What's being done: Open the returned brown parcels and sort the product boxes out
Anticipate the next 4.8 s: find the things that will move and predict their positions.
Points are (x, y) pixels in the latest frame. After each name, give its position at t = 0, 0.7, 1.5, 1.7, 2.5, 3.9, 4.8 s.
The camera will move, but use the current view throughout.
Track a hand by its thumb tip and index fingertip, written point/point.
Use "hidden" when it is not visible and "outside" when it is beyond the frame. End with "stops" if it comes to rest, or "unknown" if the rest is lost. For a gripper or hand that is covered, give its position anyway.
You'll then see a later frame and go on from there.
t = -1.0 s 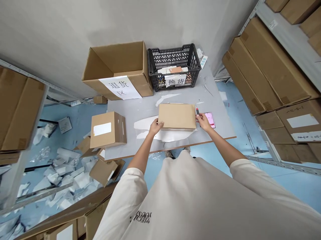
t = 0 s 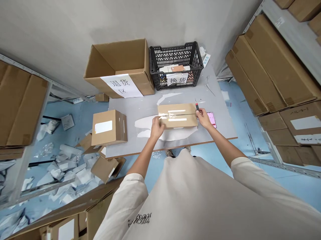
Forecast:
red and black utility knife: (190, 113) (172, 114) (169, 115) (169, 115) (197, 111) (201, 109) (203, 115)
left hand: (163, 124)/(161, 116) (168, 128)/(167, 121) (165, 127)/(168, 120) (165, 128)/(168, 120) (166, 126)/(167, 120) (185, 127)/(184, 115) (185, 127)/(184, 115)

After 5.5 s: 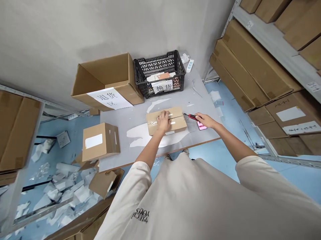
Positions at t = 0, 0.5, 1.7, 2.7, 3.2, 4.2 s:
long brown cardboard parcel: (167, 121) (166, 121) (167, 121) (165, 122) (156, 128) (165, 126)
red and black utility knife: (193, 117) (190, 118) (194, 122) (183, 113) (172, 131) (184, 113)
left hand: (170, 120)/(169, 111) (169, 118)/(167, 109) (170, 124)/(169, 117) (164, 132)/(163, 127) (152, 130)/(152, 126) (171, 138)/(173, 121)
right hand: (194, 117)/(193, 118) (192, 120)/(189, 116) (195, 125)/(195, 122) (183, 115)/(184, 115) (171, 134)/(174, 133) (182, 113)/(183, 114)

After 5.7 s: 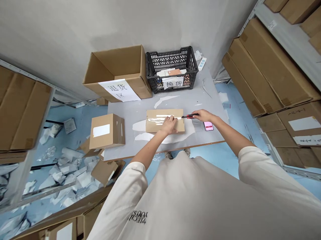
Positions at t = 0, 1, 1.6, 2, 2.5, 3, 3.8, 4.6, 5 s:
red and black utility knife: (191, 117) (196, 119) (192, 122) (190, 121) (195, 117) (195, 120) (194, 129) stops
left hand: (176, 132)/(177, 122) (176, 123)/(176, 113) (173, 118)/(174, 110) (173, 118)/(173, 109) (173, 119)/(172, 110) (154, 129)/(149, 121) (154, 129)/(153, 124) (147, 127)/(150, 125) (156, 141)/(159, 130)
right hand: (192, 118)/(191, 117) (194, 121)/(195, 122) (193, 124)/(189, 121) (191, 124)/(189, 119) (197, 120)/(196, 115) (194, 124)/(196, 123) (182, 110)/(182, 104) (176, 111)/(179, 107) (171, 117)/(176, 108)

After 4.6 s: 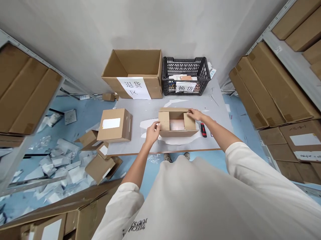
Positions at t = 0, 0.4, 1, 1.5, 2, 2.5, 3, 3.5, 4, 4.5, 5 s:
yellow product box: (177, 125) (177, 125) (177, 125) (177, 125) (177, 125) (177, 125) (178, 127) (179, 129) (179, 126) (181, 121) (217, 91)
translucent white wrapping sheet: (177, 125) (177, 125) (177, 125) (177, 125) (177, 125) (177, 125) (175, 129) (176, 131) (174, 128) (180, 122) (224, 92)
left hand: (159, 124)/(160, 123) (164, 139)/(168, 130) (161, 138)/(157, 123) (161, 135)/(162, 114) (163, 134)/(165, 116) (164, 134)/(164, 113) (165, 135)/(164, 113) (164, 137)/(163, 113) (164, 135)/(163, 113) (161, 134)/(163, 113) (159, 133)/(162, 114)
right hand: (186, 113)/(188, 110) (181, 118)/(186, 111) (178, 119)/(186, 109) (184, 119)/(188, 110) (202, 121)/(208, 118) (188, 116)/(183, 113) (171, 129)/(166, 128) (171, 129)/(167, 129) (171, 127)/(171, 127) (186, 118)/(184, 118) (228, 97)/(230, 98)

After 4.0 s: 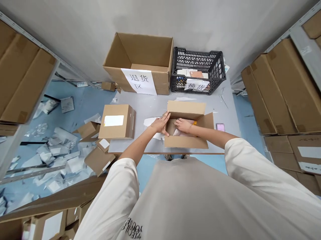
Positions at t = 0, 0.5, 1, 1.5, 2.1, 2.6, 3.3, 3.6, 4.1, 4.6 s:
long brown cardboard parcel: (187, 125) (184, 125) (182, 124) (180, 126) (182, 122) (184, 123) (175, 107) (158, 103) (154, 105) (152, 103)
yellow product box: (186, 127) (190, 124) (234, 94) (214, 119) (213, 125) (213, 124) (213, 124) (213, 124) (213, 124) (208, 125)
translucent white wrapping sheet: (181, 129) (188, 125) (242, 97) (217, 120) (216, 127) (217, 126) (217, 126) (217, 126) (217, 126) (218, 122)
left hand: (170, 136)/(170, 113) (167, 135)/(170, 113) (165, 134)/(169, 114) (164, 136)/(164, 117) (153, 132)/(145, 119) (168, 132)/(167, 128) (156, 120)/(154, 115) (144, 118)/(138, 112) (144, 120)/(144, 112) (177, 123)/(180, 117)
right hand: (178, 128)/(177, 128) (196, 121)/(193, 121) (245, 104)/(247, 104) (216, 123)/(219, 123) (214, 133)/(215, 125) (202, 135)/(200, 130) (195, 117)/(194, 113) (176, 107)/(176, 105) (172, 105)/(173, 105) (209, 123)/(209, 119)

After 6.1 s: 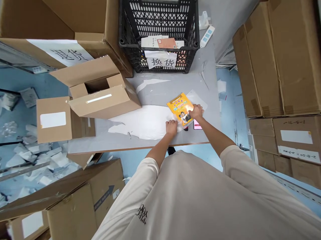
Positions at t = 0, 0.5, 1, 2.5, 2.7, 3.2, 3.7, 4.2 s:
long brown cardboard parcel: (100, 92) (100, 92) (100, 92) (100, 92) (100, 92) (100, 92) (100, 92) (93, 96)
yellow product box: (182, 109) (176, 112) (170, 117) (164, 126) stops
translucent white wrapping sheet: (176, 124) (156, 126) (147, 125) (97, 109) (80, 96) (91, 88) (94, 90) (86, 92)
left hand: (175, 126)/(177, 124) (147, 130)/(151, 126) (149, 132)/(149, 125) (104, 110)/(100, 108) (89, 97)/(86, 96) (93, 92)/(94, 87) (100, 96)/(104, 96) (119, 101)/(124, 95)
right hand: (189, 110)/(191, 107) (184, 113)/(184, 110) (179, 116)/(179, 113) (113, 106)/(113, 97) (97, 105)/(92, 89) (105, 89)/(106, 89) (107, 92)/(106, 89) (135, 91)/(132, 89)

